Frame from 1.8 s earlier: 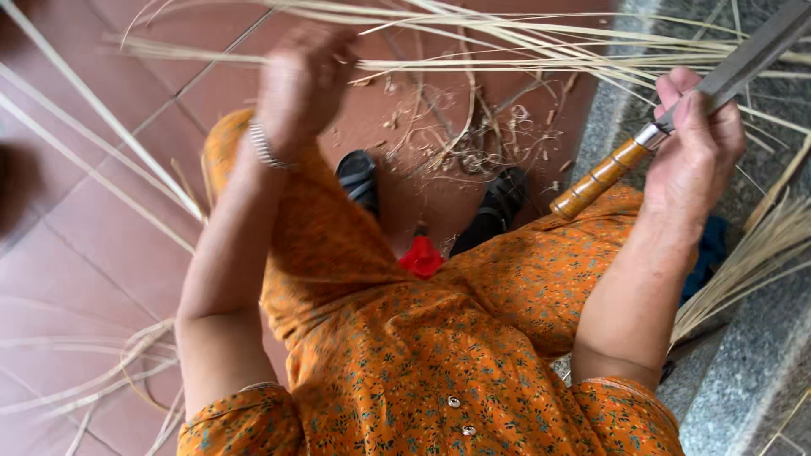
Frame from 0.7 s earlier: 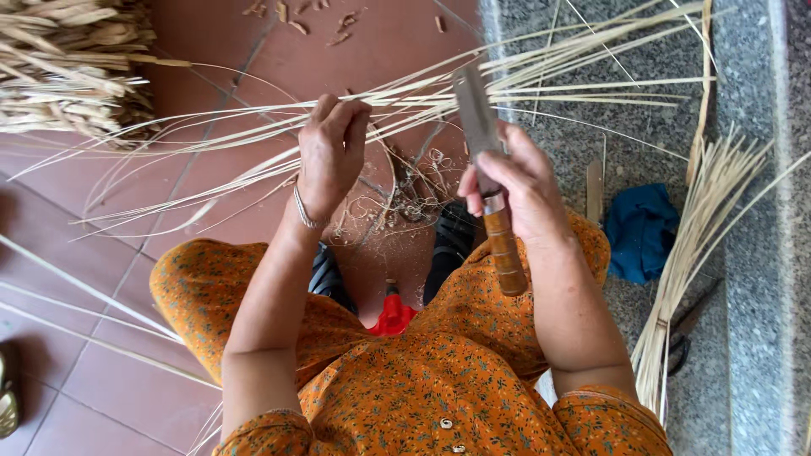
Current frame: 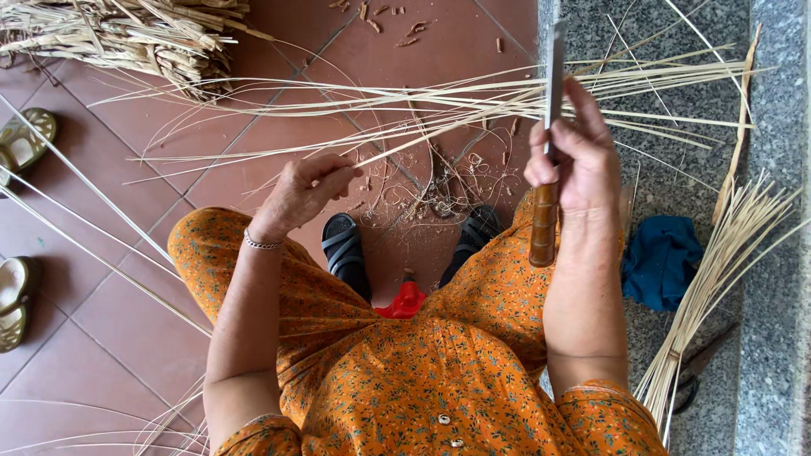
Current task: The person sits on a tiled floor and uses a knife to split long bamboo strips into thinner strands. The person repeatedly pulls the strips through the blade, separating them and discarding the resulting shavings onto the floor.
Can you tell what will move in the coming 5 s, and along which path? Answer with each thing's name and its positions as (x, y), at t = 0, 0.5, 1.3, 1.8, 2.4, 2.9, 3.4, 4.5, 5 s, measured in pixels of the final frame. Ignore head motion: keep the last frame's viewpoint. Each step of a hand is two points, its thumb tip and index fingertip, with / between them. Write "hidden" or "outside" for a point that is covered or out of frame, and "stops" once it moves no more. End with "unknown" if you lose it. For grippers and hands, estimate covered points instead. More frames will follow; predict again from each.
wooden-handled cleaver knife: (550, 146) (457, 192) (451, 200) (536, 146) (502, 157) (465, 184) (448, 212) (442, 231) (448, 209)
long thin bamboo strip: (463, 123) (466, 130) (463, 139) (449, 136) (421, 135) (425, 163) (433, 170) (421, 240) (415, 205)
left hand: (355, 175)/(362, 169) (410, 170)/(418, 168) (402, 182)/(408, 181) (336, 215)/(347, 211) (343, 209)/(322, 170) (360, 153)/(367, 161) (325, 125)/(340, 128) unknown
right hand: (559, 125)/(562, 75) (453, 180)/(435, 150) (450, 187)/(437, 162) (548, 131)/(540, 101) (513, 144)/(500, 112) (469, 176)/(453, 142) (450, 203)/(420, 170) (435, 229)/(411, 212) (437, 197)/(419, 173)

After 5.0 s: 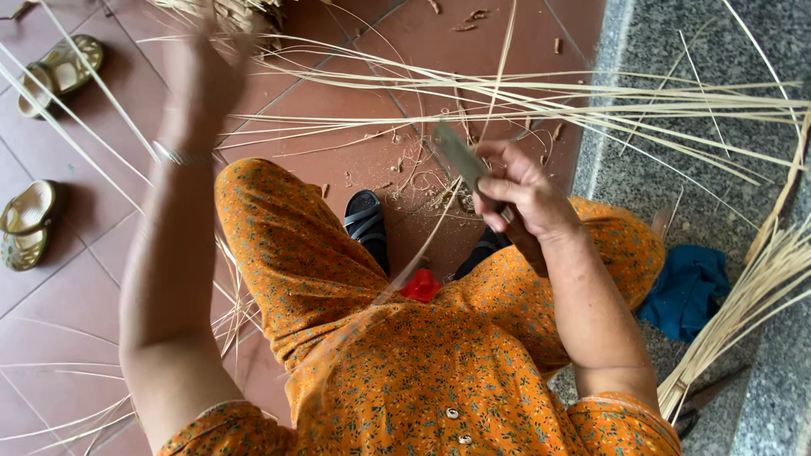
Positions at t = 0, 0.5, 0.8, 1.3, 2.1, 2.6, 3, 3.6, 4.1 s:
wooden-handled cleaver knife: (490, 198) (468, 146) (459, 135) (409, 185) (428, 182) (454, 155) (498, 132) (401, 183) (368, 211)
long thin bamboo strip: (457, 187) (440, 154) (424, 138) (396, 135) (386, 158) (392, 144) (338, 162) (326, 182) (331, 192)
left hand: (277, 35)/(277, 17) (388, 220)/(401, 224) (381, 213)/(390, 202) (348, 176)/(345, 168) (308, 223)/(304, 219) (239, 250)/(234, 243) (191, 269)/(188, 263) (216, 271)/(213, 261) (314, 215)/(313, 207)
right hand: (482, 184)/(468, 157) (466, 131)/(466, 93) (459, 121)/(457, 80) (397, 169)/(387, 148) (430, 158)/(415, 141) (456, 136)/(442, 116) (499, 112)/(476, 96) (390, 165)/(368, 143) (356, 195)/(341, 182)

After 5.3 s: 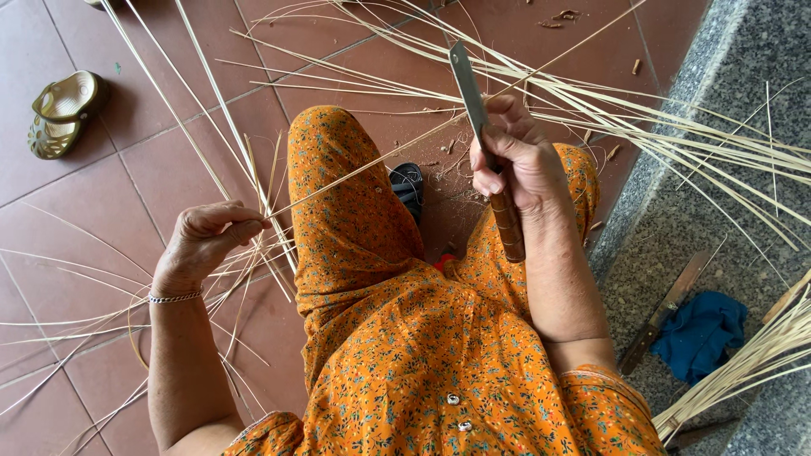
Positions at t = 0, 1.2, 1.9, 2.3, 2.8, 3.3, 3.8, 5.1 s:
wooden-handled cleaver knife: (488, 152) (461, 177) (498, 168) (526, 155) (468, 184) (485, 178) (545, 155) (521, 176)
long thin bamboo strip: (405, 144) (417, 153) (437, 147) (445, 141) (438, 153) (431, 163) (404, 172) (423, 157)
left hand: (259, 229)/(265, 221) (388, 175)/(387, 174) (313, 207)/(316, 203) (308, 200)/(312, 186) (415, 166)/(411, 161) (392, 184)/(389, 180) (352, 195)/(351, 193) (452, 115)/(446, 118)
right hand: (494, 128)/(484, 109) (455, 158)/(449, 140) (507, 148)/(502, 127) (530, 137)/(533, 112) (470, 162)/(468, 146) (488, 159)/(487, 141) (549, 133)/(550, 117) (531, 157)/(530, 110)

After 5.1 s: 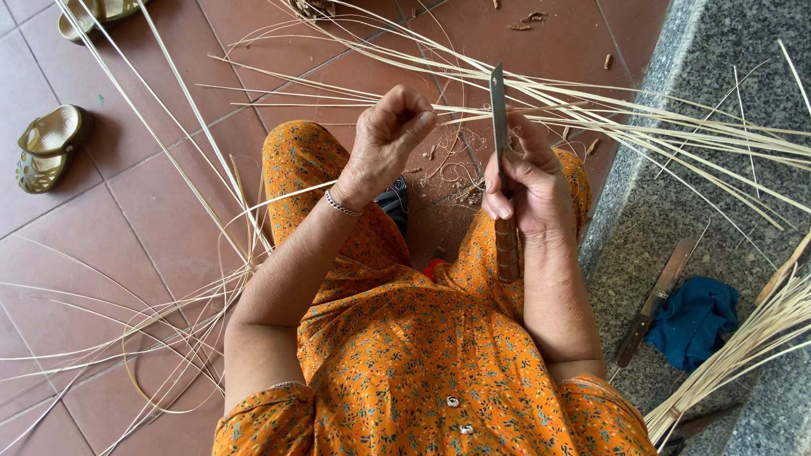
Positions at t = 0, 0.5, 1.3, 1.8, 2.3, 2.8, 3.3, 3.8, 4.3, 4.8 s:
wooden-handled cleaver knife: (502, 175) (514, 168) (461, 193) (461, 195) (489, 180) (552, 160) (611, 147) (488, 190) (617, 135) (439, 204)
long thin bamboo strip: (405, 161) (388, 158) (406, 160) (418, 175) (402, 187) (395, 188) (377, 196) (409, 166) (425, 157) (395, 167)
left hand: (432, 119)/(427, 122) (364, 81)/(334, 43) (399, 167)/(395, 165) (409, 183)/(405, 180) (386, 197)/(384, 193) (360, 205)/(360, 201) (338, 211)/(338, 207) (400, 171)/(400, 169) (340, 198)/(345, 196) (386, 177)/(389, 167)
right hand: (511, 156)/(507, 111) (524, 147)/(515, 105) (462, 176)/(448, 138) (463, 174)/(453, 164) (497, 161)/(492, 154) (558, 143)/(555, 133) (621, 127)/(621, 121) (503, 171)/(489, 133) (648, 95)/(636, 68) (436, 180)/(420, 155)

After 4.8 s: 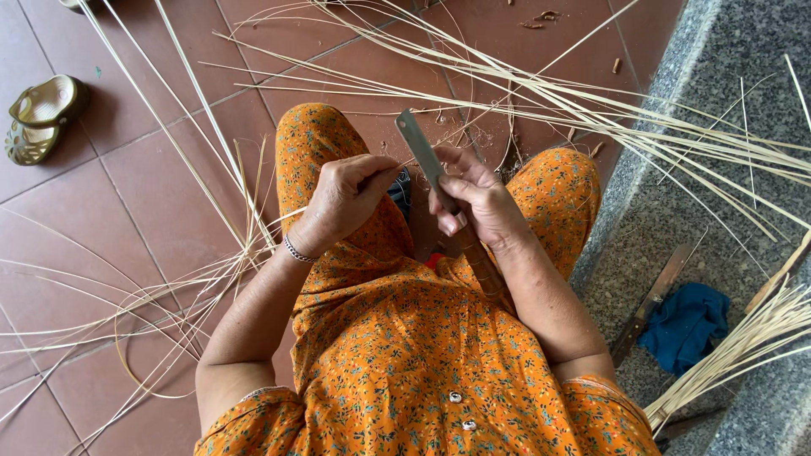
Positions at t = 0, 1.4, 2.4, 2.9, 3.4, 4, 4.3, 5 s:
wooden-handled cleaver knife: (449, 203) (489, 169) (407, 227) (438, 200) (449, 190) (497, 159) (519, 148) (469, 174)
long thin bamboo strip: (405, 163) (414, 171) (404, 188) (409, 192) (413, 191) (418, 182) (416, 179) (405, 174)
left hand: (395, 174)/(399, 163) (349, 215)/(355, 209) (368, 216)/(379, 226) (359, 232)/(369, 239) (347, 245)/(358, 250) (304, 261)/(314, 266) (271, 262)/(283, 267) (367, 200)/(355, 167)
right hand: (446, 178)/(430, 152) (494, 145)/(488, 135) (397, 206)/(388, 207) (433, 181)/(424, 182) (448, 170)/(442, 173) (496, 134)/(491, 133) (521, 120)/(517, 118) (467, 146)/(467, 147)

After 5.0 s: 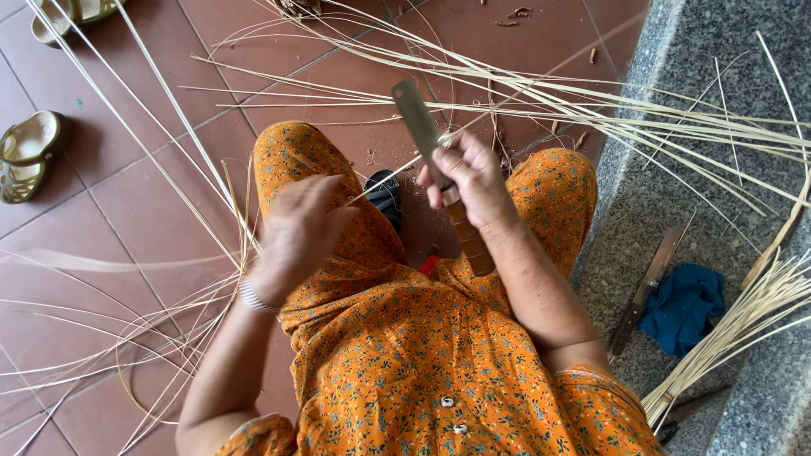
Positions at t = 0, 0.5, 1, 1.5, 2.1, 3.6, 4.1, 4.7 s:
wooden-handled cleaver knife: (442, 177) (462, 177) (512, 161) (539, 147) (544, 145) (390, 204) (383, 217) (416, 194)
long thin bamboo strip: (380, 182) (383, 191) (345, 194) (301, 194) (343, 138) (399, 134) (416, 137) (430, 125)
left hand: (345, 212)/(330, 180) (374, 204)/(380, 202) (292, 220)/(302, 216) (287, 214)/(288, 205) (227, 141)/(246, 128) (327, 216)/(334, 216) (317, 238)/(326, 244) (322, 240)/(328, 248)
right hand: (438, 150)/(438, 151) (460, 153)/(456, 153) (518, 135)/(516, 135) (553, 118)/(544, 118) (561, 116)/(548, 109) (378, 180)/(371, 175) (376, 197)/(367, 196) (408, 177)/(397, 164)

